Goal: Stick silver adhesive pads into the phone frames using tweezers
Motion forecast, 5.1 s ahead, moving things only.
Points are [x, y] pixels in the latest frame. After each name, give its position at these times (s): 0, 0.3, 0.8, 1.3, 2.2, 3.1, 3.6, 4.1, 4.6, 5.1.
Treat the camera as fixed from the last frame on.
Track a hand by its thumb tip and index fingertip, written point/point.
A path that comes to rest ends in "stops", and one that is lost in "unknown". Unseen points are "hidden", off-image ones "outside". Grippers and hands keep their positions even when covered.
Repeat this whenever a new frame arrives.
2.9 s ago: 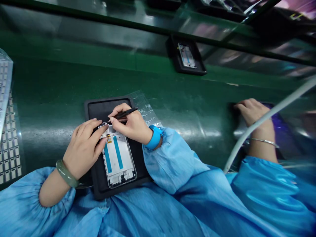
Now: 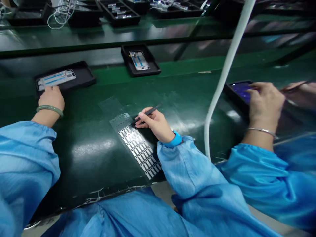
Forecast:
black tweezers: [146, 114] [147, 114] [140, 120] [165, 91] hidden [113, 137] [100, 132] [86, 126] [89, 120] [97, 123]
black tray with phone frame: [64, 79] [48, 67] stops
black tray with phone frame: [141, 60] [141, 60] [141, 60] [141, 60] [124, 59] [98, 150] [92, 136] [96, 144] [97, 166] [95, 160]
small silver adhesive pad: hidden hidden [130, 137] [143, 97] hidden hidden hidden [68, 130] [71, 128] [79, 133]
left hand: [67, 91]/[63, 93] [90, 108]/[86, 99] [121, 153]/[127, 140] [133, 145]/[138, 131] [100, 128]/[103, 119] [78, 123]/[75, 115] [81, 122]/[80, 113] [83, 127]/[80, 116] [77, 132]/[83, 128] [79, 142]/[81, 139]
right hand: [140, 113]/[142, 114] [139, 113]/[141, 114] [130, 122]/[133, 121] [157, 88]/[156, 90] [125, 73]/[126, 71] [107, 139]/[99, 144] unknown

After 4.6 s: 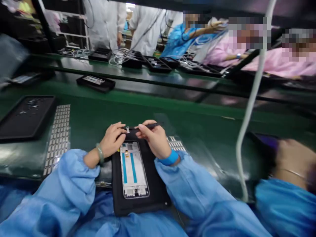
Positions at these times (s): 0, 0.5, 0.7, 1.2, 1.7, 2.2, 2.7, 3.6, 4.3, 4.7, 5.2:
black tweezers: [146, 126] [147, 131] [148, 132] [145, 135] [145, 135] [145, 135] [144, 136] [144, 126] [141, 130] [141, 129] [139, 131]
black tray with phone frame: [137, 171] [137, 164] [134, 162] stops
small silver adhesive pad: [127, 129] [129, 135] [129, 133] [128, 134] [128, 134] [128, 134] [128, 137] hidden hidden hidden hidden
left hand: [124, 135]/[127, 134] [123, 144]/[124, 142] [121, 148]/[123, 143] [121, 149]/[123, 144] [120, 149]/[123, 144] [121, 149]/[123, 144] [121, 149]/[127, 141] [122, 148]/[126, 140] stops
right hand: [139, 126]/[142, 126] [139, 129]/[143, 131] [138, 129]/[143, 132] [136, 133]/[140, 136] [135, 133]/[139, 136] [135, 133]/[139, 136] [135, 133]/[138, 136] [134, 127]/[137, 126] [134, 131]/[134, 129] [132, 129]/[134, 129] [131, 132]/[132, 130]

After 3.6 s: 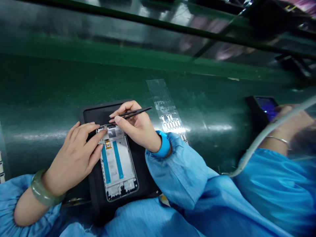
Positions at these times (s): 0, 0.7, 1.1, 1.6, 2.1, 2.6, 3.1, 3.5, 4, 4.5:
black tweezers: [131, 115] [126, 121] [126, 119] [123, 123] [122, 124] [120, 119] [120, 124] [125, 116] [123, 117] [122, 117]
right hand: [114, 118]/[118, 114] [114, 123]/[114, 122] [111, 123]/[114, 120] [110, 125]/[111, 123] [109, 125]/[110, 124] [109, 121]/[111, 121] [109, 123]/[109, 124] [111, 119]/[114, 118] [108, 121]/[111, 120] [108, 120]/[110, 119]

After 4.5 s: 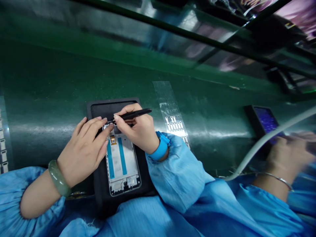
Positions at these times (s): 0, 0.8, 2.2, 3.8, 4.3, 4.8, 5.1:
black tweezers: [131, 115] [135, 115] [212, 124] [213, 109] [212, 108] [211, 107] [209, 107]
black tray with phone frame: [121, 157] [121, 157] [114, 68] outside stops
left hand: [106, 141]/[113, 126] [106, 141]/[113, 126] [120, 83]/[112, 80] unknown
right hand: [116, 117]/[119, 116] [120, 117]/[122, 117] [200, 120]/[200, 119] [210, 102]/[207, 99] unknown

